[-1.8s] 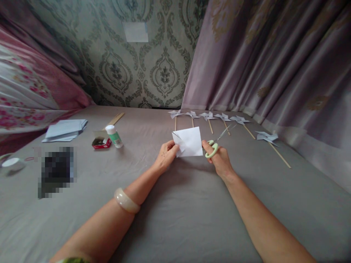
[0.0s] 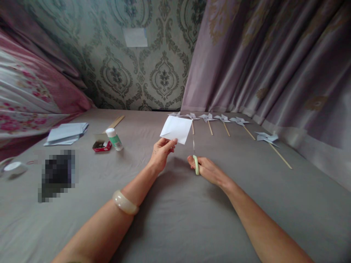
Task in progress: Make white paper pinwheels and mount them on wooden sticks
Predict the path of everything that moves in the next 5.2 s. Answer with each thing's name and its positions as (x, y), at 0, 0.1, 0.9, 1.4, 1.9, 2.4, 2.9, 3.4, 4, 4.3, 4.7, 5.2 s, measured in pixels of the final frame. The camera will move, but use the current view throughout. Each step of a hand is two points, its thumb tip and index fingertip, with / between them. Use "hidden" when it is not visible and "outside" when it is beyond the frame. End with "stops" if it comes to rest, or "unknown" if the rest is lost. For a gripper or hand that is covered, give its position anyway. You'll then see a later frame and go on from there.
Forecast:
scissors with pale green handles: (195, 157) (193, 159) (191, 160) (190, 160) (190, 159) (190, 159) (190, 159) (191, 160) (192, 158) (191, 158) (191, 158) (190, 165)
right hand: (187, 159)/(196, 170) (184, 163)/(195, 173) (182, 167)/(195, 174) (182, 166)/(194, 175) (181, 165)/(193, 175) (181, 164)/(194, 175) (181, 165)/(193, 175) (183, 164)/(192, 176) (182, 163)/(192, 174) (182, 162)/(193, 174) (182, 162)/(194, 174) (182, 174)/(197, 180)

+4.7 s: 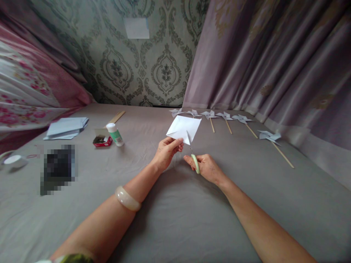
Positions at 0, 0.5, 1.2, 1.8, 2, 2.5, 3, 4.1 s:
white paper square: (184, 129) (177, 130) (185, 134) (195, 152) (194, 154) (192, 154) (190, 155) (191, 158)
scissors with pale green handles: (193, 155) (191, 162) (195, 182) (194, 185) stops
left hand: (184, 140)/(181, 144) (178, 138)/(174, 139) (176, 141)/(172, 142) (181, 149)/(181, 152) (181, 151)/(179, 156) (181, 152)/(178, 154) (179, 151)/(180, 151) (161, 135)/(162, 135)
right hand: (184, 159)/(195, 170) (184, 170)/(198, 177) (198, 199)/(208, 188) (201, 203)/(206, 191) (205, 200)/(206, 190) (205, 202)/(205, 190) (195, 159)/(193, 155) (215, 137)/(215, 151)

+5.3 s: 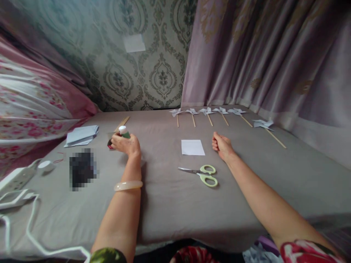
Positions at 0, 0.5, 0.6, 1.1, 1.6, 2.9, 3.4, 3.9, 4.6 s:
green and white glue stick: (126, 135) (127, 134) (130, 132) (185, 137) (192, 139) stops
left hand: (130, 136)/(122, 133) (131, 133)/(125, 133) (134, 130)/(128, 130) (187, 136)/(183, 134) (194, 140)/(190, 140) (191, 153)/(190, 157) stops
right hand: (212, 130)/(215, 139) (211, 130)/(214, 139) (212, 129)/(214, 139) (203, 134)/(201, 135) (192, 148)/(194, 140) (191, 138)/(191, 131) (190, 142)/(189, 133) stops

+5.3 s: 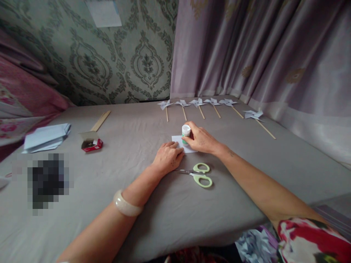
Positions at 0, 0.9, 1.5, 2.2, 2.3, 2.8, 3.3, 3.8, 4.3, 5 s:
green and white glue stick: (186, 136) (185, 132) (186, 134) (185, 134) (183, 133) (205, 121) (200, 126) (191, 132) (183, 135) (185, 133)
left hand: (183, 154)/(182, 154) (183, 154)/(182, 154) (183, 154)/(183, 154) (183, 154)/(183, 154) (183, 154)/(183, 154) (182, 148)/(182, 149) (177, 143)/(177, 144) (185, 153)/(185, 151) stops
right hand: (184, 138)/(182, 128) (182, 135)/(182, 126) (184, 137)/(183, 127) (183, 137)/(182, 127) (182, 136)/(181, 127) (208, 115)/(210, 117) (200, 123)/(203, 121) (189, 134)/(188, 125) (182, 138)/(179, 129) (183, 136)/(181, 127)

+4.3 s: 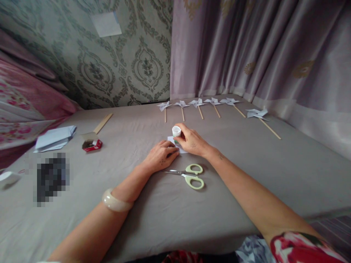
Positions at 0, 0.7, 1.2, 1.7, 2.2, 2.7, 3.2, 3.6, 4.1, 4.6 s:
green and white glue stick: (177, 136) (178, 134) (178, 133) (189, 128) (180, 134) (175, 136) (185, 130) (191, 118) (182, 121) (129, 139)
left hand: (179, 153)/(181, 152) (178, 153)/(180, 152) (178, 154)/(180, 152) (177, 153)/(180, 152) (178, 153)/(179, 151) (178, 153)/(179, 153) (177, 153)/(179, 151) (170, 138)/(170, 137) (185, 125)/(182, 119) (135, 140)/(132, 137)
right hand: (175, 139)/(172, 129) (177, 137)/(175, 127) (177, 136)/(176, 127) (187, 126)/(190, 120) (178, 136)/(178, 127) (177, 137)/(174, 131) (183, 130)/(186, 123) (195, 116)/(197, 118) (185, 123)/(179, 131) (197, 130)/(196, 133)

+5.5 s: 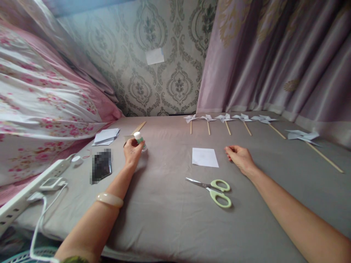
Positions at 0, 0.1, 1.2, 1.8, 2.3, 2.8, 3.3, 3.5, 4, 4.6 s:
left hand: (144, 141)/(140, 140) (145, 141)/(139, 140) (150, 150)/(145, 153) (196, 157)/(196, 158) (195, 159)/(200, 162) (198, 163)/(199, 163) (202, 164)/(199, 165) (203, 165)/(200, 167) (204, 166)/(201, 169) (199, 159)/(198, 163)
right hand: (224, 148)/(225, 150) (225, 148)/(225, 150) (224, 149)/(223, 149) (214, 167)/(211, 160) (213, 166)/(211, 164) (214, 165)/(212, 166) (215, 164)/(213, 164) (213, 164)/(211, 164) (207, 168)/(205, 169) (207, 165)/(206, 166)

